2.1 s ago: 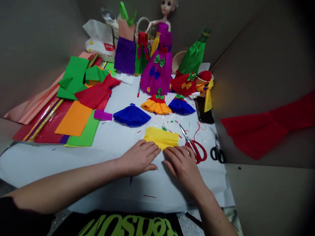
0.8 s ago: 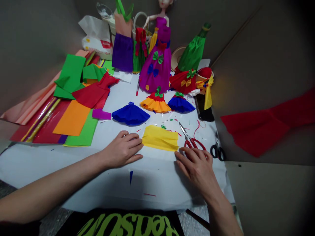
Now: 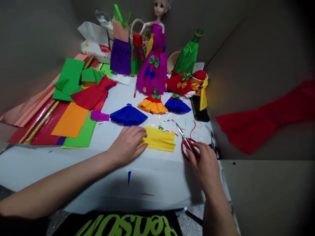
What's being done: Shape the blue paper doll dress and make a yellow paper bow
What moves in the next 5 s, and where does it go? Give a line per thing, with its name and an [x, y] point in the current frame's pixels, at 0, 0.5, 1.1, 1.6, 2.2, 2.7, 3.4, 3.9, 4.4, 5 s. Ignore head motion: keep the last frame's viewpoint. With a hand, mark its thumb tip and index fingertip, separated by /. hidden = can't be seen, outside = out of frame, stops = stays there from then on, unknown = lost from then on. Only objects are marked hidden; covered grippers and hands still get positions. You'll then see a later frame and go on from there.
red-handled scissors: [186, 141] [186, 141] [194, 149] [179, 141] [176, 138] [168, 181] [165, 178] [169, 175] [172, 175] [174, 176]
yellow paper sheet: [158, 139] [161, 140] [162, 142] [161, 135] [151, 138] [141, 125] [143, 129] [148, 133] stops
left hand: [146, 144]/[146, 138] [154, 140]/[154, 128] [155, 142]/[158, 135] [164, 141]/[156, 134] [160, 143]/[159, 136] [149, 128]/[148, 120] [152, 132]/[152, 127] [159, 144]/[156, 134] stops
right hand: [188, 150]/[191, 145] [189, 149]/[190, 145] [191, 154]/[194, 148] [169, 148]/[174, 144] [165, 143]/[171, 142] [196, 197]/[160, 192] [190, 183]/[161, 194] [192, 180]/[162, 186] [194, 178]/[167, 189] [187, 175]/[164, 186]

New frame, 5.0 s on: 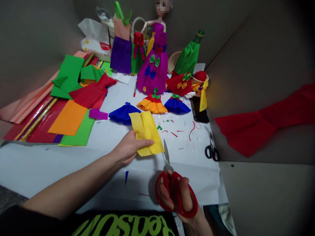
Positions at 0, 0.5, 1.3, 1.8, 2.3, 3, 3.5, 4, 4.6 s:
yellow paper sheet: [147, 133] [147, 133] [150, 136] [152, 140] [153, 140] [153, 141] [155, 145] [157, 148] [156, 148]
left hand: [156, 142]/[154, 133] [156, 143]/[154, 134] [160, 148]/[157, 136] [161, 151]/[159, 139] [162, 152]/[159, 140] [162, 153]/[159, 141] [163, 158]/[161, 147] [164, 162]/[164, 152] [162, 150]/[163, 147]
right hand: [185, 177]/[162, 187] [181, 177]/[164, 190] [193, 185]/[160, 194] [190, 180]/[159, 187] [185, 181]/[162, 190] [184, 182]/[161, 188] [190, 181]/[158, 190] [187, 180]/[159, 186] [185, 183]/[159, 189]

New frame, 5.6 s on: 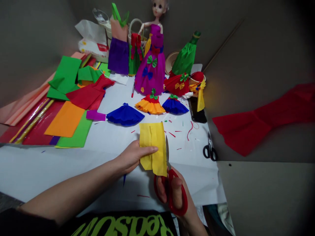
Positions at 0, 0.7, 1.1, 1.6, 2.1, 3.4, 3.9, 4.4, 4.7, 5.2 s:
red-handled scissors: [169, 176] [171, 178] [172, 179] [175, 180] [174, 174] [174, 170] [174, 169] [175, 170] [176, 167] [177, 166]
yellow paper sheet: [154, 147] [154, 151] [156, 151] [159, 149] [159, 148] [159, 151] [159, 151] [159, 153] [159, 156] [159, 156]
left hand: [159, 150]/[160, 146] [160, 154]/[161, 150] [157, 162]/[163, 154] [161, 147]/[170, 129] [166, 144]/[168, 137] [165, 143]/[167, 139] [165, 144]/[167, 139] [164, 147]/[167, 141] [165, 150]/[169, 145] [166, 151]/[169, 146]
right hand: [178, 178]/[160, 184] [185, 187]/[158, 180] [186, 195]/[157, 176] [197, 202]/[155, 175] [190, 189]/[159, 173] [189, 177]/[158, 171] [184, 176]/[161, 172] [185, 176]/[159, 170] [184, 173]/[160, 167] [185, 173]/[164, 170]

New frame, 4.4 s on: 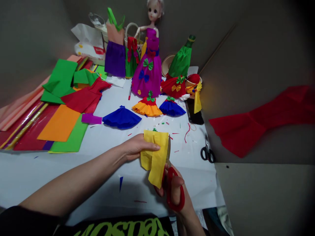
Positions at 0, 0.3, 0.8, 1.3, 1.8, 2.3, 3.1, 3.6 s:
red-handled scissors: [171, 174] [172, 172] [173, 170] [188, 140] [187, 148] stops
yellow paper sheet: [156, 157] [156, 160] [156, 160] [154, 149] [153, 146] [162, 138] [167, 138] [159, 132]
left hand: [161, 150]/[164, 144] [161, 153]/[165, 148] [162, 155]/[166, 149] [160, 144]/[161, 138] [161, 141]/[160, 135] [161, 140]/[158, 134] [167, 154]/[160, 153] [155, 145]/[151, 143]
right hand: [181, 180]/[156, 174] [181, 178]/[156, 171] [181, 177]/[161, 174] [188, 146]/[193, 144] [170, 144]/[172, 141] [175, 133]/[176, 136] [177, 134]/[178, 136] [169, 138]/[166, 132]

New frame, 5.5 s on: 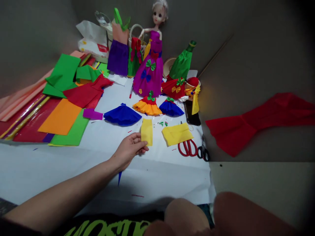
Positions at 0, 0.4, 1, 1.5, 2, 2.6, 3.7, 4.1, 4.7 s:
red-handled scissors: [187, 146] [187, 146] [187, 146] [187, 146] [185, 145] [199, 137] [170, 141] [166, 168] [155, 174]
small yellow paper strip: [147, 132] [147, 132] [149, 140] [143, 142] [143, 141] [143, 141] [148, 139] [144, 135] [148, 142]
left hand: [150, 143]/[146, 139] [149, 142]/[146, 138] [147, 140]/[149, 142] [147, 141]/[149, 141] [146, 141]/[148, 138] [149, 147]/[148, 135] [149, 144]/[149, 143] [143, 137]/[145, 136] [147, 143]/[150, 143]

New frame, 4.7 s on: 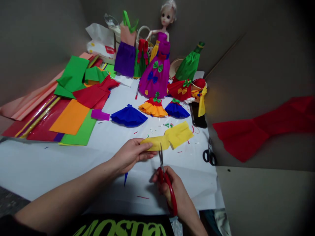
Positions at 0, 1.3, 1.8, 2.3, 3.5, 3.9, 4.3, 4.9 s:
red-handled scissors: [165, 178] [164, 176] [165, 176] [163, 176] [162, 173] [162, 172] [162, 172] [168, 169]
small yellow paper strip: [154, 144] [153, 146] [152, 147] [150, 147] [148, 148] [148, 149] [148, 149] [146, 147]
left hand: [154, 145]/[157, 145] [154, 147]/[159, 148] [154, 147]/[158, 148] [155, 145]/[155, 147] [155, 144]/[152, 147] [155, 146]/[152, 148] [156, 146]/[152, 149] [153, 143]/[153, 145]
right hand: [164, 184]/[157, 180] [161, 178]/[159, 178] [159, 179]/[160, 179] [154, 182]/[161, 180] [164, 180]/[160, 180] [164, 180]/[159, 179] [156, 179]/[159, 178] [160, 173]/[167, 174]

